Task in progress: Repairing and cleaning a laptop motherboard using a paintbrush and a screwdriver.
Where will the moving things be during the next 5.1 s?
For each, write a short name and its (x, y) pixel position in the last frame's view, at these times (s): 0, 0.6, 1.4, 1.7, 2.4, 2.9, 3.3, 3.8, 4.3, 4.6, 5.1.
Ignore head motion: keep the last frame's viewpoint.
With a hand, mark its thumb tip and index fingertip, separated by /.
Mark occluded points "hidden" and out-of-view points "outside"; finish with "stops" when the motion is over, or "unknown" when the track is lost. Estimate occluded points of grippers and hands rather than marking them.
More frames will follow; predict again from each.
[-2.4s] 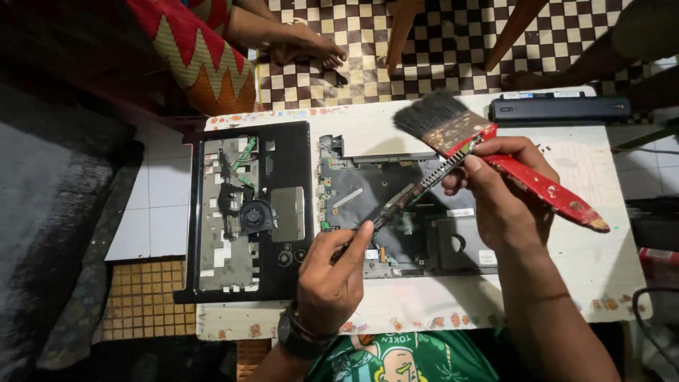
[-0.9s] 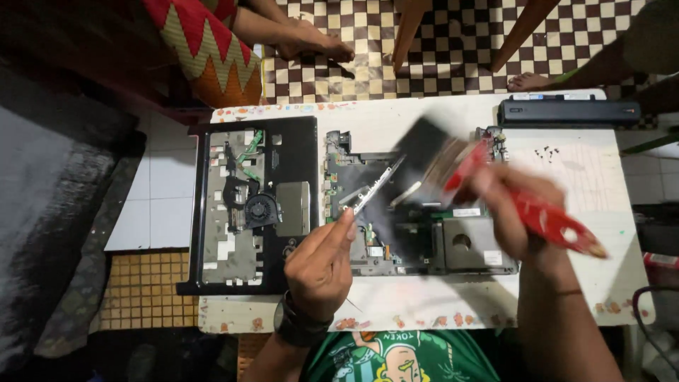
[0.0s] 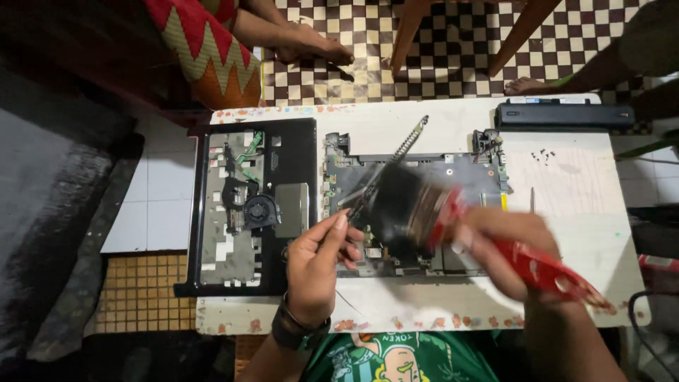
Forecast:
red-handled paintbrush: (465, 231) (491, 199) (468, 244) (469, 232) (475, 212) (503, 209) (483, 207) (496, 213) (469, 224) (471, 213) (517, 165)
thin slotted laptop trim strip: (380, 177) (387, 178) (380, 176) (387, 174) (379, 199) (385, 186) (381, 194) (375, 197) (378, 183) (374, 185) (413, 216)
left hand: (343, 222)/(353, 212) (350, 220)/(352, 253) (346, 222)/(360, 241) (348, 224)/(370, 240) (354, 234)/(368, 238) (353, 238)/(364, 237) (356, 238)/(363, 237) (346, 234)/(355, 222) (346, 234)/(350, 224) (346, 235)/(349, 223) (362, 252)/(370, 242)
right hand: (470, 233)/(457, 240) (477, 212)/(471, 225) (489, 248)/(464, 248) (483, 226)/(470, 238) (478, 208)/(461, 216) (499, 200)/(481, 200) (482, 203)/(466, 211) (497, 217)/(477, 212) (471, 219)/(455, 227) (469, 214)/(453, 219) (524, 159)/(506, 155)

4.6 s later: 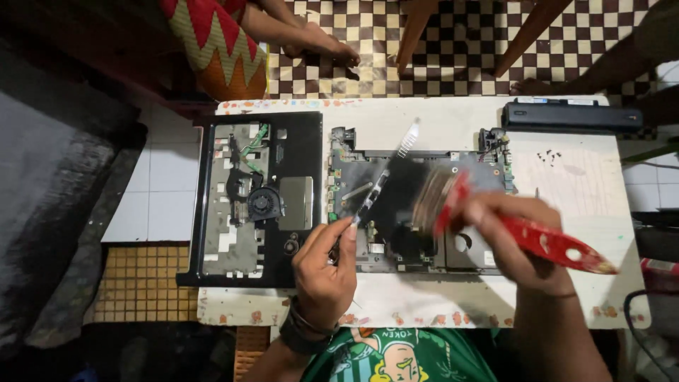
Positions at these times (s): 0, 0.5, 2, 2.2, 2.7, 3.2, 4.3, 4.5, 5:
red-handled paintbrush: (477, 212) (524, 166) (487, 242) (514, 201) (505, 202) (521, 202) (507, 197) (490, 225) (504, 197)
thin slotted laptop trim strip: (380, 183) (419, 215) (380, 181) (398, 179) (393, 194) (388, 204) (384, 192) (381, 197) (384, 190)
left hand: (351, 232)/(354, 220) (367, 249)/(374, 239) (363, 225)/(384, 218) (367, 232)/(387, 217) (362, 237)/(385, 227) (367, 240)/(371, 219) (349, 242)/(363, 213) (348, 240)/(363, 214) (347, 239)/(357, 212)
right hand: (475, 214)/(458, 218) (532, 159)/(513, 155) (490, 245)/(494, 212) (510, 192)/(502, 180) (508, 186)/(498, 173) (517, 192)/(509, 172) (497, 192)/(486, 178) (488, 214)/(481, 187) (494, 205)/(513, 169)

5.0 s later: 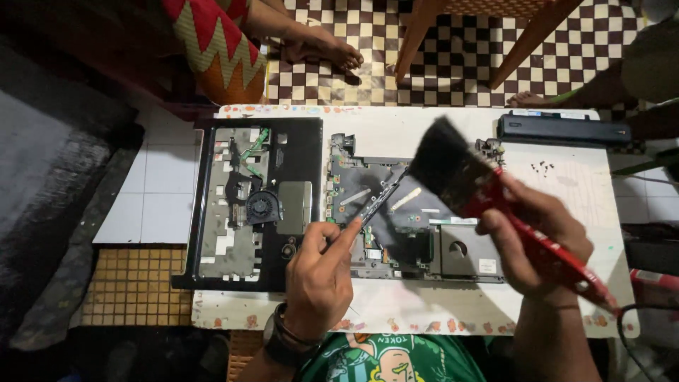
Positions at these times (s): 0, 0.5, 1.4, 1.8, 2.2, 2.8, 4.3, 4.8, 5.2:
red-handled paintbrush: (499, 207) (509, 191) (483, 213) (482, 216) (486, 217) (535, 208) (413, 226) (373, 242) (367, 205)
thin slotted laptop trim strip: (382, 197) (385, 202) (208, 189) (219, 189) (218, 190) (218, 186) (217, 194) stops
left hand: (345, 245)/(356, 218) (350, 247)/(357, 221) (205, 220)/(198, 210) (215, 219)/(209, 209) (216, 220)/(210, 210) (215, 221)/(204, 210) (389, 341)/(363, 275) stops
right hand: (488, 215)/(508, 180) (499, 195)/(509, 172) (483, 212)/(489, 185) (481, 215)/(485, 187) (487, 214)/(492, 187) (534, 203)/(554, 178) (423, 244)/(400, 215) (384, 247)/(365, 226) (373, 212)/(369, 200)

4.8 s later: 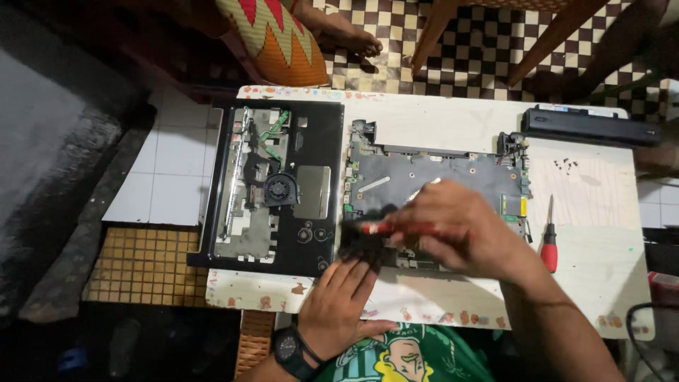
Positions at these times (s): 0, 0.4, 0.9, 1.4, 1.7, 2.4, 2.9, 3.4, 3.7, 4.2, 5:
red-handled paintbrush: (393, 230) (390, 192) (396, 111) (390, 99) (385, 91) (379, 183) (395, 234) (399, 261) (443, 282) (471, 245) (497, 225)
left hand: (401, 333)/(376, 266) (402, 329)/(377, 265) (401, 328)/(377, 263) (402, 331)/(376, 264) (402, 331)/(376, 264) (401, 330)/(376, 267) (403, 326)/(371, 291) (379, 298)/(367, 271) (381, 293)/(370, 268) stops
right hand: (403, 235)/(385, 213) (396, 198)/(392, 187) (374, 106)/(383, 129) (374, 91)/(383, 112) (369, 89)/(381, 111) (377, 199)/(365, 177) (393, 248)/(386, 240) (411, 270)/(389, 252) (446, 280)/(420, 266) (474, 263)/(461, 232) (492, 244)/(483, 232)

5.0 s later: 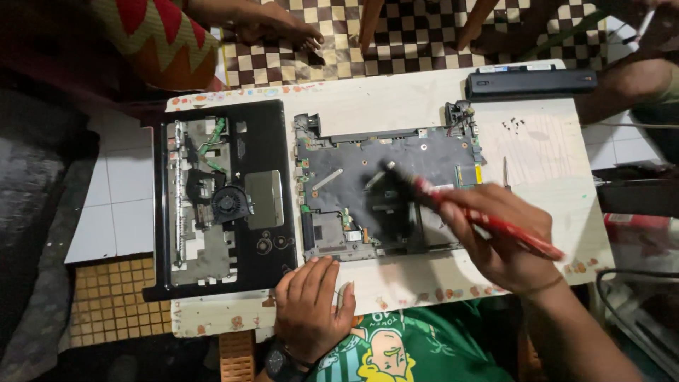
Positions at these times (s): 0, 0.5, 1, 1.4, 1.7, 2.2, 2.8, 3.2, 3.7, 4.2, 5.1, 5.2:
red-handled paintbrush: (451, 202) (485, 210) (532, 104) (526, 98) (527, 102) (531, 103) (522, 171) (491, 236) (498, 227) (512, 221) (452, 231) (454, 201)
right hand: (449, 222)/(440, 211) (480, 193)/(479, 203) (527, 94)/(519, 95) (522, 77)/(510, 95) (523, 76)/(509, 102) (547, 74)/(533, 95) (526, 150)/(515, 170) (500, 241)/(478, 225) (515, 235)/(492, 217) (507, 244)/(488, 224) (448, 238)/(428, 211) (453, 218)/(437, 187)

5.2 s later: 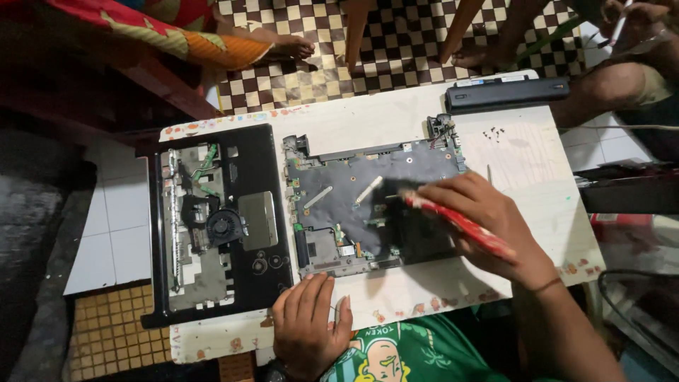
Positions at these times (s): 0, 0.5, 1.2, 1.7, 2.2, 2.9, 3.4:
red-handled paintbrush: (440, 212) (400, 228) (335, 195) (316, 133) (313, 104) (308, 180) (334, 237)
left hand: (347, 299)/(333, 281) (346, 300)/(334, 281) (346, 299)/(334, 280) (344, 300)/(333, 280) (343, 300)/(332, 281) (343, 300)/(332, 281) (347, 306)/(329, 298)
right hand: (441, 228)/(423, 200) (398, 235)/(380, 218) (346, 215)/(331, 193) (319, 153)/(320, 146) (303, 136)/(307, 142) (310, 204)/(315, 210) (330, 260)/(333, 261)

